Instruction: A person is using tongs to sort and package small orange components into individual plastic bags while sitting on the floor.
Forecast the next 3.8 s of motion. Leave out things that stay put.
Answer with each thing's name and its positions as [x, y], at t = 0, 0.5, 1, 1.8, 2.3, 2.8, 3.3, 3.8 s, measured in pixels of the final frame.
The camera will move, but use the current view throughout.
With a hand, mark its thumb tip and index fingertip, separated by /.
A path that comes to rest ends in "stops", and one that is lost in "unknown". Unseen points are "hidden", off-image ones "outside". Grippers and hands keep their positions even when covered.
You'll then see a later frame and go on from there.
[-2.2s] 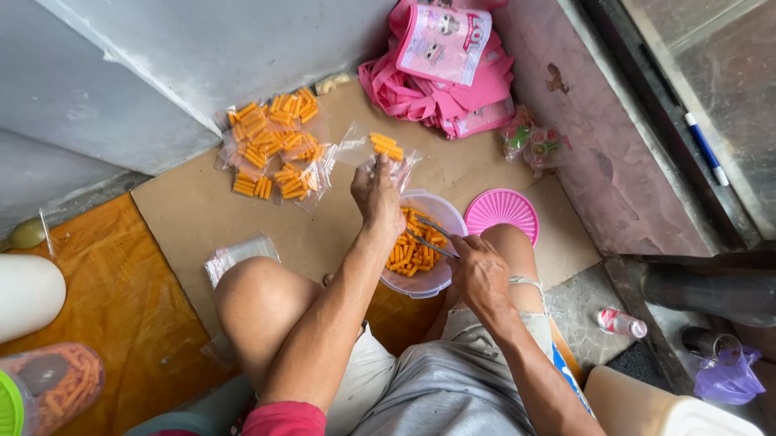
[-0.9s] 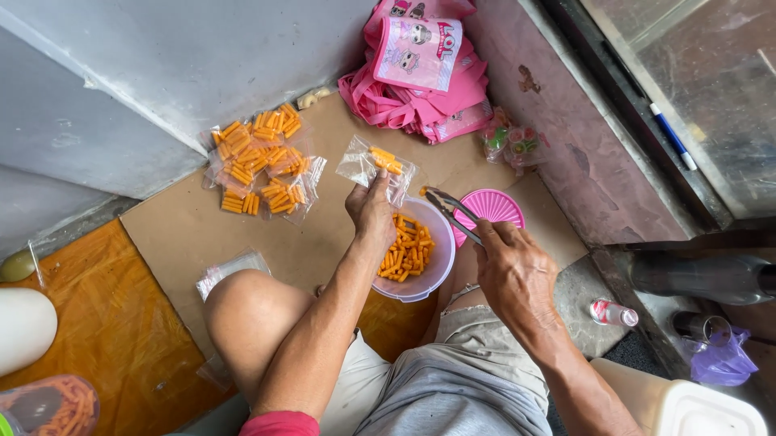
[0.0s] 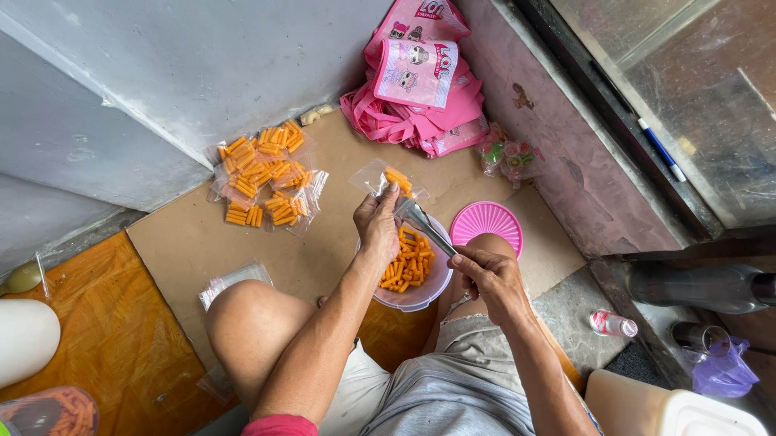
metal tongs: [428, 228] [424, 249] [389, 262] [458, 226] [425, 234] [411, 246] [442, 245] [440, 233]
small clear zip bag with orange sticks: [390, 185] [363, 174] [362, 174] [371, 180] [373, 183] [372, 182] [379, 187] [393, 175]
orange stick: hidden hidden hidden [423, 190] [407, 187] [389, 203] [390, 207] [396, 175]
left hand: [394, 185]/[392, 190] [366, 172]/[365, 175] [365, 169]/[366, 172] [373, 175]/[373, 179] [371, 178]/[372, 187] [371, 177]/[375, 189] [377, 179]/[379, 188] [396, 183]/[388, 177]
right hand: [453, 260]/[456, 249] [445, 272]/[444, 253] [392, 285]/[402, 270] [476, 256]/[474, 246] [433, 263]/[430, 258] [429, 280]/[424, 274] [453, 274]/[462, 254] [452, 265]/[455, 250]

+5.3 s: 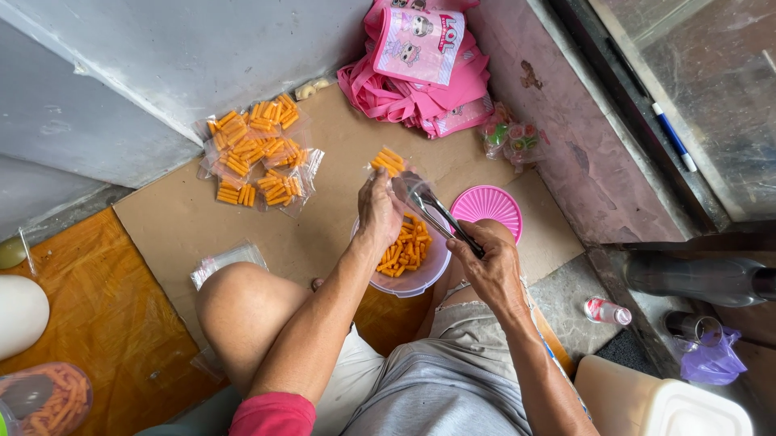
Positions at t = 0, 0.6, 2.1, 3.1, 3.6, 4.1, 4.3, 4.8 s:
metal tongs: [444, 219] [409, 257] [442, 224] [445, 224] [433, 210] [440, 227] [427, 237] [405, 255]
small clear zip bag with orange sticks: [393, 170] [374, 166] [382, 170] [387, 162] [387, 165] [373, 161] [377, 155] [374, 153]
orange stick: hidden hidden [409, 200] [392, 186] hidden hidden hidden hidden
left hand: [384, 169]/[392, 164] [353, 159]/[356, 151] [369, 164]/[372, 157] [379, 162]/[381, 154] [372, 157]/[386, 163] [359, 161]/[360, 153] [363, 154]/[364, 145] [360, 150]/[362, 142]
right hand: [445, 241]/[456, 222] [434, 265]/[429, 264] [461, 253]/[464, 231] [460, 249]/[463, 231] [446, 236]/[454, 217] [452, 253]/[458, 228] [457, 262]/[454, 246] [425, 262]/[421, 259]

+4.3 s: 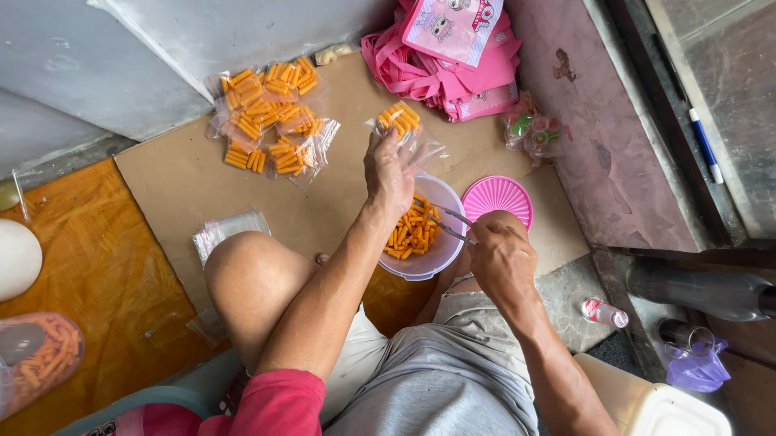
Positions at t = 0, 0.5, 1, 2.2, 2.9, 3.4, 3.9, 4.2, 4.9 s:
metal tongs: [446, 220] [417, 237] [417, 238] [443, 196] [460, 212] [463, 219] [458, 206] [454, 202] [459, 206]
small clear zip bag with orange sticks: [406, 130] [404, 127] [404, 128] [394, 137] [407, 138] [399, 138] [413, 134] [422, 137] [402, 134]
left hand: [392, 127]/[393, 117] [390, 122]/[392, 114] [388, 121]/[394, 116] [385, 129]/[391, 135] [413, 138]/[410, 135] [404, 136]/[395, 126] [390, 131]/[400, 122] [416, 138]/[417, 133] [386, 125]/[400, 126]
right hand: [474, 249]/[473, 233] [436, 246]/[433, 243] [428, 251]/[447, 243] [451, 239]/[451, 229] [463, 238]/[477, 219] [469, 250]/[480, 228] [477, 242]/[480, 227] [475, 238]/[478, 222] [468, 233]/[477, 210]

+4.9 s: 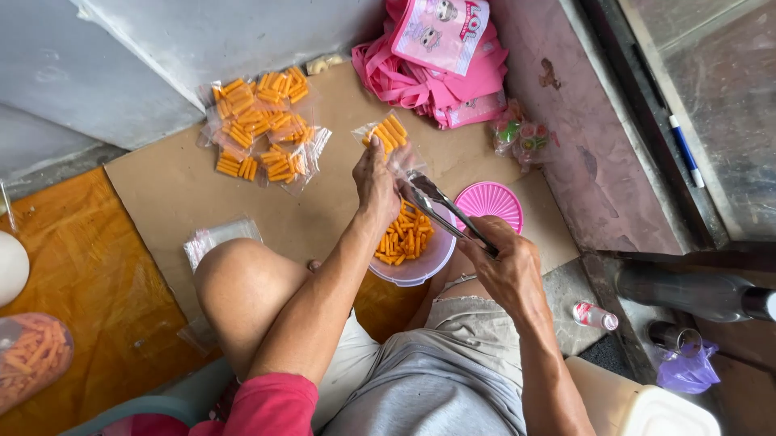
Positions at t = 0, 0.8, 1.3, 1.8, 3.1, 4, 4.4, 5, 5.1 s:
metal tongs: [446, 212] [416, 249] [412, 243] [453, 233] [444, 225] [457, 212] [439, 198] [436, 208] [436, 208]
small clear zip bag with orange sticks: [390, 143] [391, 140] [391, 141] [383, 141] [405, 140] [423, 147] [401, 150] [393, 155] [396, 158]
left hand: [375, 134]/[389, 135] [371, 130]/[385, 127] [371, 131]/[386, 128] [360, 133]/[374, 130] [410, 147]/[408, 135] [432, 155]/[423, 148] [390, 136]/[401, 147] [401, 146]/[399, 142] [405, 150]/[405, 145]
right hand: [455, 239]/[463, 216] [433, 267]/[442, 259] [436, 254]/[430, 250] [465, 257]/[470, 243] [455, 246]/[443, 242] [464, 228]/[456, 229] [456, 230]/[452, 226] [449, 237]/[453, 225] [446, 233]/[452, 221]

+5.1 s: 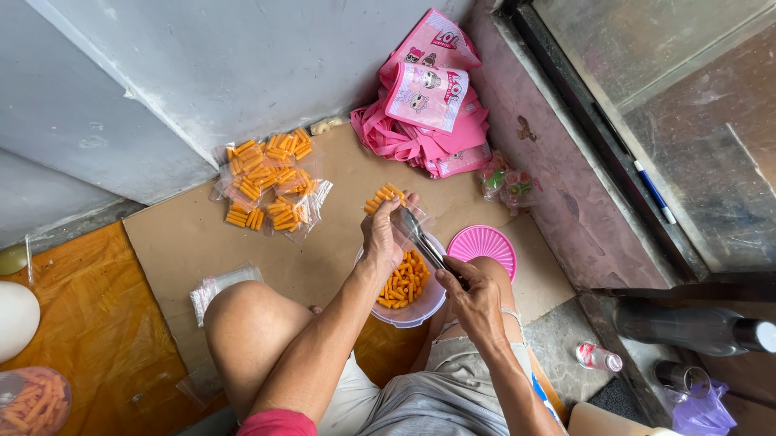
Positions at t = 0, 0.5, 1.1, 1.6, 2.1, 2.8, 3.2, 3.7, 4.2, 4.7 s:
metal tongs: [429, 248] [436, 275] [405, 265] [407, 262] [436, 260] [430, 245] [413, 258] [405, 270] [444, 244] [433, 265]
orange stick: hidden hidden hidden hidden hidden hidden hidden hidden [410, 224] [386, 213]
left hand: [399, 197]/[399, 193] [367, 183]/[372, 186] [364, 176]/[375, 184] [353, 170]/[371, 183] [354, 177]/[367, 188] [355, 181]/[379, 199] [350, 178]/[374, 189] [348, 178]/[372, 189] [359, 182]/[390, 193] [345, 178]/[366, 188]
right hand: [439, 271]/[445, 260] [461, 298]/[458, 278] [426, 281]/[424, 277] [432, 279]/[428, 273] [468, 276]/[459, 268] [469, 273]/[459, 256] [429, 281]/[433, 270] [414, 283]/[418, 273] [484, 263]/[477, 257] [445, 292]/[455, 272]

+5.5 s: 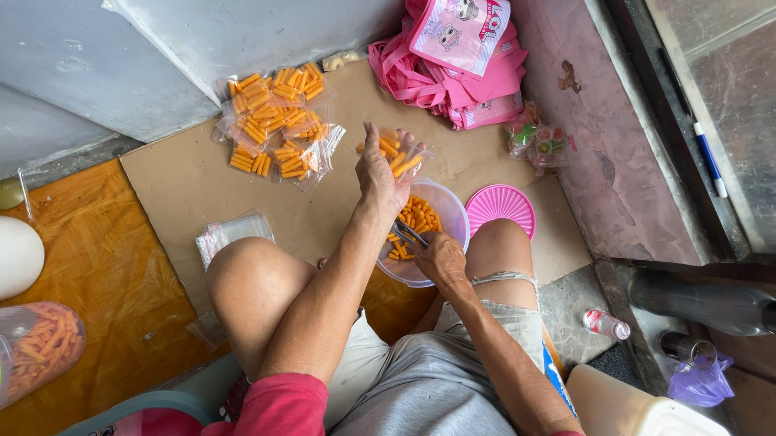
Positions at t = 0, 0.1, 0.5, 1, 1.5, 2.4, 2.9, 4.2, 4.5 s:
metal tongs: [410, 234] [415, 235] [493, 216] [474, 214] [441, 253] [469, 270] [469, 270] hidden hidden
small clear zip bag with orange sticks: [398, 154] [398, 153] [408, 159] [416, 165] [410, 158] [557, 279] [535, 271] [527, 259] [526, 259]
orange stick: hidden hidden [448, 188] [424, 178] [416, 165] hidden hidden hidden hidden
left hand: [365, 123]/[386, 134] [364, 122]/[386, 133] [374, 128]/[406, 136] [389, 131]/[413, 141] [386, 130]/[399, 140] [567, 258]/[561, 247] [544, 247]/[540, 240] [535, 251]/[534, 225] [532, 251]/[533, 223]
right hand: [414, 246]/[419, 238] [426, 251]/[430, 241] [529, 256]/[529, 240] [506, 248]/[500, 230] [457, 282]/[472, 252] [568, 262]/[577, 238] [566, 262]/[575, 248] [544, 254]/[562, 247] [539, 255]/[560, 246]

